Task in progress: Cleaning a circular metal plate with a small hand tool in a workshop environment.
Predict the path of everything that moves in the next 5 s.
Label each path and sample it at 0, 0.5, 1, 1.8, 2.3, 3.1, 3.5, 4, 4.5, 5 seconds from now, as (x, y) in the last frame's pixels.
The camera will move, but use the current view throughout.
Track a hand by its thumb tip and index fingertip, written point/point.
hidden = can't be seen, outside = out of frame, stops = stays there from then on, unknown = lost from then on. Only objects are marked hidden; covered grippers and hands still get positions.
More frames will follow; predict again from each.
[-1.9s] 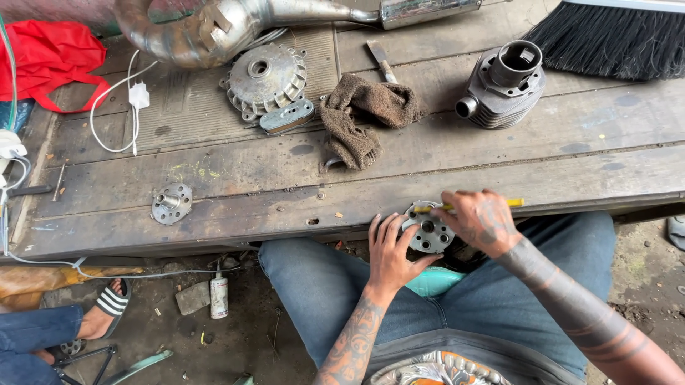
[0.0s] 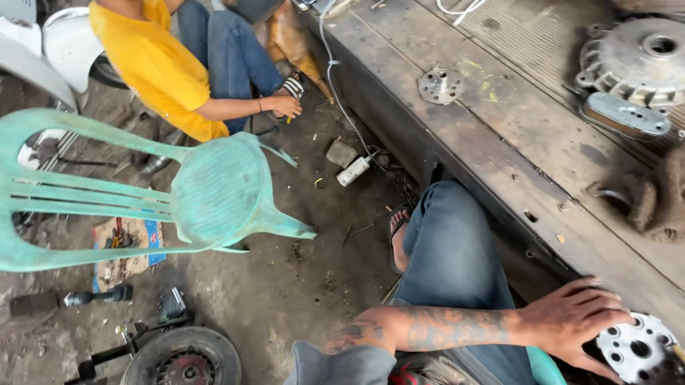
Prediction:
round perforated metal plate with shaft: (640, 349) (655, 363) (658, 355) stops
left hand: (613, 373)/(633, 316) outside/(646, 332) outside/(646, 326) outside/(652, 331) outside/(655, 335) outside/(650, 331) stops

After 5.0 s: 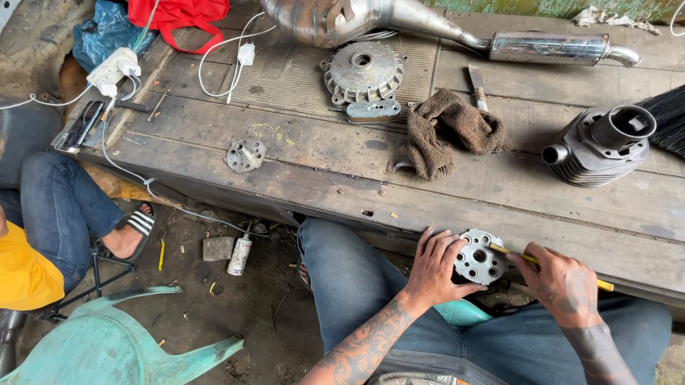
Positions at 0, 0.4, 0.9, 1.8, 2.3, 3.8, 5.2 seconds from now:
small yellow wire brush: (550, 266) (532, 276) (533, 274) (539, 259) (544, 256) (546, 265) (531, 251)
right hand: (511, 260)/(533, 265) (495, 274)/(509, 273) (498, 272)/(514, 268) (503, 254)/(521, 262) (509, 247)/(527, 258) (513, 257)/(531, 268) (502, 238)/(516, 250)

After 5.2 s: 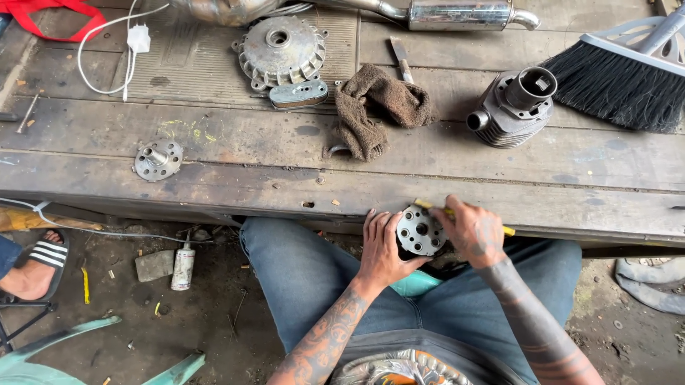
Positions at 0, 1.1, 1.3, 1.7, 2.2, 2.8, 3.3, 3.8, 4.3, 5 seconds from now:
round perforated metal plate with shaft: (422, 230) (415, 232) (415, 231) (421, 229) (419, 219) (401, 278) (400, 371) (405, 374) (426, 380) (428, 383)
small yellow wire brush: (464, 217) (442, 221) (443, 216) (469, 209) (512, 224) (533, 293) outside outside outside outside
left hand: (431, 256)/(402, 214) (431, 253)/(393, 218) (432, 254)/(393, 218) (431, 256)/(397, 216) (422, 243)/(420, 220) (354, 279)/(378, 260) (368, 383)/(386, 345) outside/(389, 351) outside/(414, 361) outside/(411, 366)
right hand: (438, 209)/(452, 218) (415, 224)/(427, 221) (417, 223)/(431, 217) (441, 204)/(455, 210) (514, 226)/(516, 238) (548, 300)/(539, 313) outside outside outside outside

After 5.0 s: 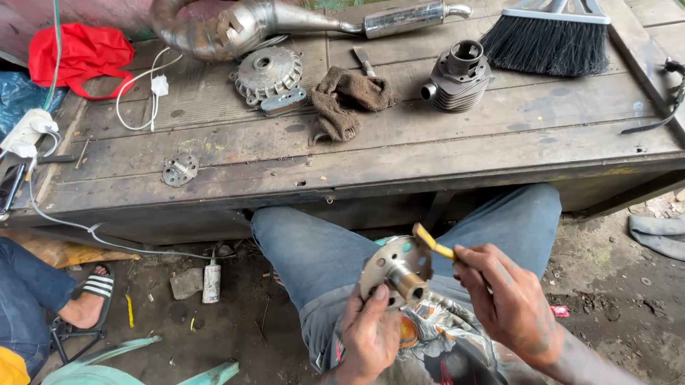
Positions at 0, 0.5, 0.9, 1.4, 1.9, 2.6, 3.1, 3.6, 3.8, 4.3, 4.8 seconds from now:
round perforated metal plate with shaft: (396, 273) (350, 258) (371, 268) (372, 266) (376, 262) (349, 253) (372, 254) (372, 255) (372, 255) (375, 261) (385, 260)
small yellow wire brush: (455, 255) (460, 262) (430, 253) (429, 253) (432, 254) (466, 232) (450, 220) (447, 222) (454, 220) (459, 226) (461, 230)
left hand: (382, 292)/(381, 263) (335, 286)/(327, 260) (356, 294)/(349, 265) (355, 290)/(347, 261) (359, 285)/(353, 255) (333, 274)/(330, 244) (355, 269)/(362, 241) (355, 272)/(355, 245) (354, 270)/(359, 244) (353, 271)/(359, 246) (363, 270)/(369, 244)
right hand: (464, 270)/(457, 253) (465, 277)/(463, 261) (436, 266)/(433, 250) (433, 266)/(433, 254) (435, 266)/(438, 252) (467, 241)/(463, 228) (432, 244)/(427, 234) (418, 249)/(419, 247) (422, 245)/(424, 244) (429, 253)/(431, 248) (431, 258)/(434, 250)

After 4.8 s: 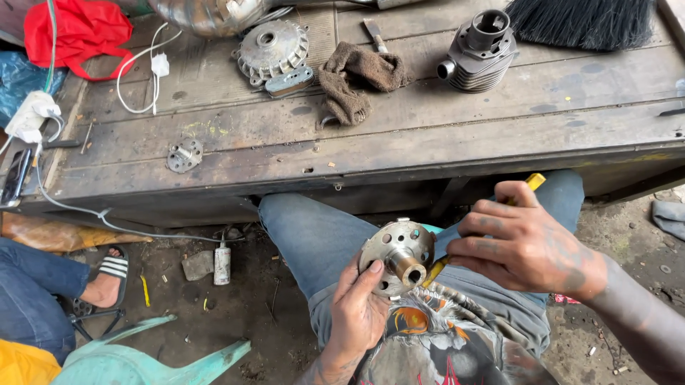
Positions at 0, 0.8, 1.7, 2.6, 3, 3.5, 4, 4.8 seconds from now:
round perforated metal plate with shaft: (396, 257) (391, 252) (412, 255) (407, 240) (398, 166) (395, 157) stops
small yellow wire brush: (482, 231) (513, 205) (463, 229) (446, 215) (435, 170) (433, 173) (445, 144) (418, 153)
left hand: (373, 267)/(380, 238) (369, 262)/(373, 232) (394, 263)/(399, 236) (392, 252)/(391, 228) (390, 167)/(380, 147) (414, 174)/(386, 144) (408, 180)/(381, 141) (403, 175)/(386, 145)
right hand: (447, 261)/(451, 252) (496, 216)/(495, 205) (473, 239)/(463, 223) (438, 223)/(439, 225) (421, 163)/(422, 168) (425, 162)/(424, 153) (442, 146)/(441, 127) (426, 176)/(417, 155)

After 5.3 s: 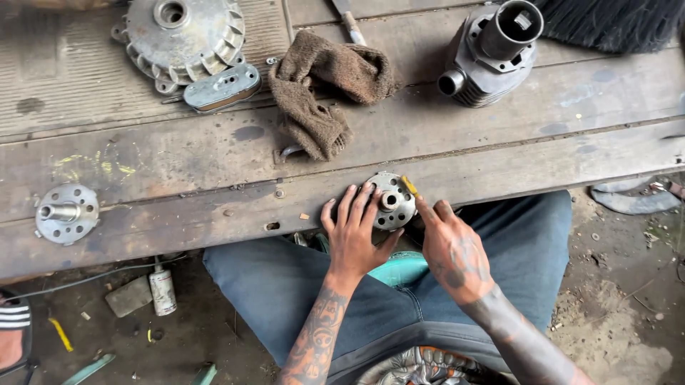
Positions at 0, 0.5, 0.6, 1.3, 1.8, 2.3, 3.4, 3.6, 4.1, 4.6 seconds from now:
small yellow wire brush: (417, 197) (417, 205) (415, 198) (445, 183) (450, 149) (442, 151) (440, 165) (440, 174) (435, 182) (468, 162)
right hand: (432, 230)/(419, 200) (431, 229)/(420, 209) (430, 223)/(419, 203) (436, 189)/(426, 181) (433, 162)/(433, 154) (425, 165)/(425, 158) (420, 173)/(421, 166) (415, 182)/(418, 179) (415, 188)/(415, 186) (452, 164)/(448, 158)

